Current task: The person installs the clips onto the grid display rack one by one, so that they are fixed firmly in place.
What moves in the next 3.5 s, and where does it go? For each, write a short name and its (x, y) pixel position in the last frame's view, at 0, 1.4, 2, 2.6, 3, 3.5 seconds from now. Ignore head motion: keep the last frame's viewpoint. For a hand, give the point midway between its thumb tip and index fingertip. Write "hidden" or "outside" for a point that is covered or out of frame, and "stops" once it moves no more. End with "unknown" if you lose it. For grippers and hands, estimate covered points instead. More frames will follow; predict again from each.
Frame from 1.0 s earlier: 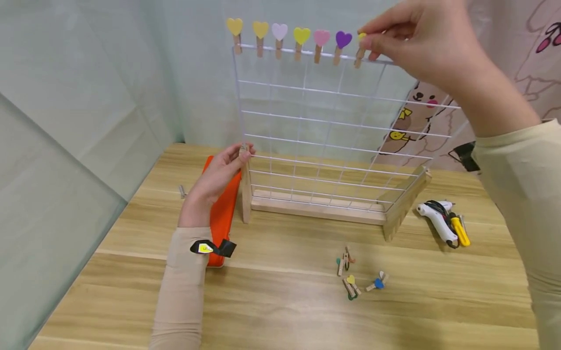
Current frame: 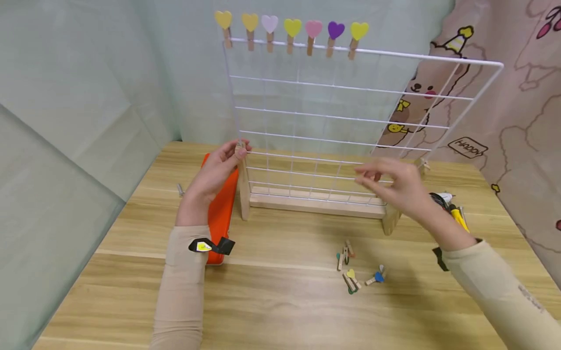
dark green heart clip: (345, 255) (344, 253) (351, 238) (338, 246) (344, 241) (374, 147)
right hand: (351, 177) (338, 259) (346, 242) (333, 247) (339, 242) (369, 145)

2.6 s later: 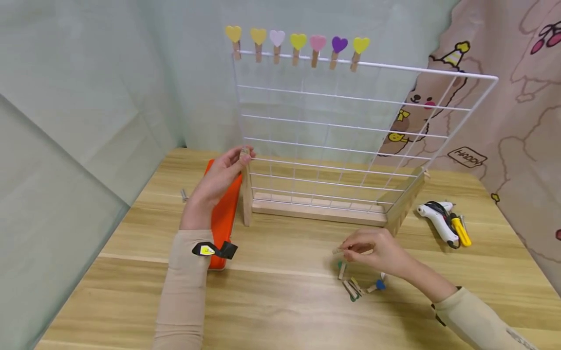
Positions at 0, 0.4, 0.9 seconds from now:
dark green heart clip: (340, 251) (346, 245) (375, 153)
right hand: (335, 252) (340, 246) (370, 152)

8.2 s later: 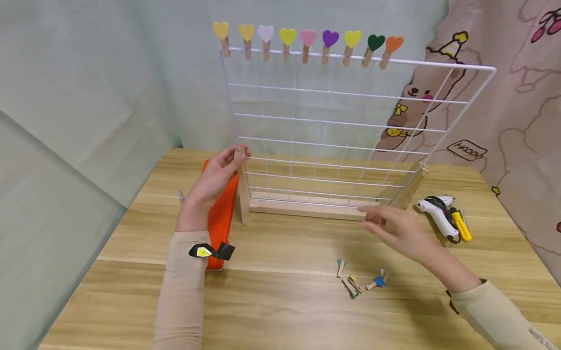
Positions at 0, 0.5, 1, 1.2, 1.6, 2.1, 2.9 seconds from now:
teal heart clip: (340, 267) (340, 267) (342, 268) (341, 264) (355, 232) (425, 110) (431, 43)
right hand: (353, 218) (340, 263) (333, 270) (335, 265) (349, 231) (427, 107) (437, 29)

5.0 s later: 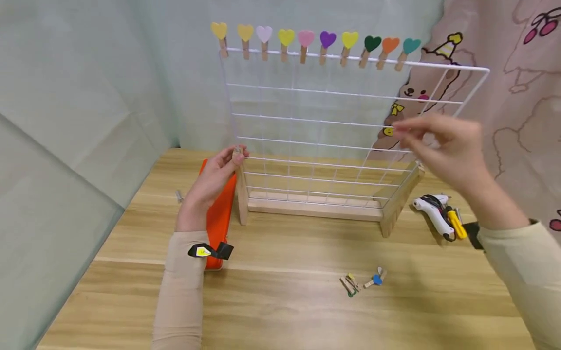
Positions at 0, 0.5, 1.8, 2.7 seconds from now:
pale yellow heart clip: (352, 282) (352, 282) (402, 162) (434, 47)
right hand: (389, 135) (345, 268) (394, 167) (440, 32)

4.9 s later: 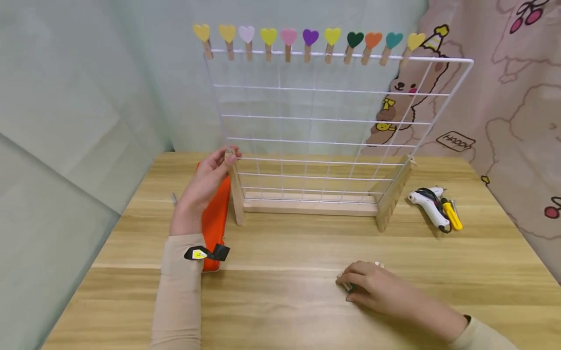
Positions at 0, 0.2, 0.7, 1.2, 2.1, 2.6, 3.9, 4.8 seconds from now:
dark green heart clip: (346, 285) (347, 284) (344, 263) (405, 153) (459, 36) (434, 48) stops
right hand: (332, 292) (331, 289) (339, 267) (405, 157) (463, 20) (435, 35) (370, 223) (358, 277)

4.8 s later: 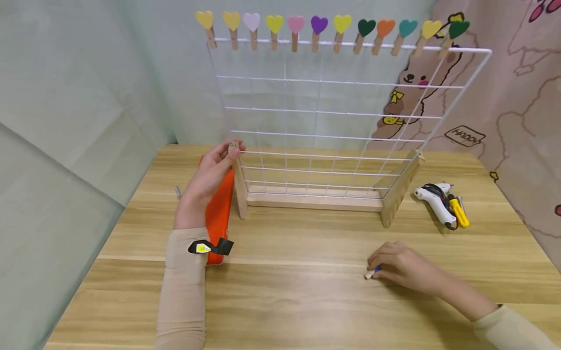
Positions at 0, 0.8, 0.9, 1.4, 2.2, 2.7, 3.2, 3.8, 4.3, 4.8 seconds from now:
blue heart clip: (373, 272) (433, 141) (454, 111) (497, 28) (465, 45) (468, 38) stops
right hand: (362, 274) (428, 141) (453, 108) (508, 15) (471, 17) (470, 25) (460, 100) (374, 256) (376, 271) (376, 255)

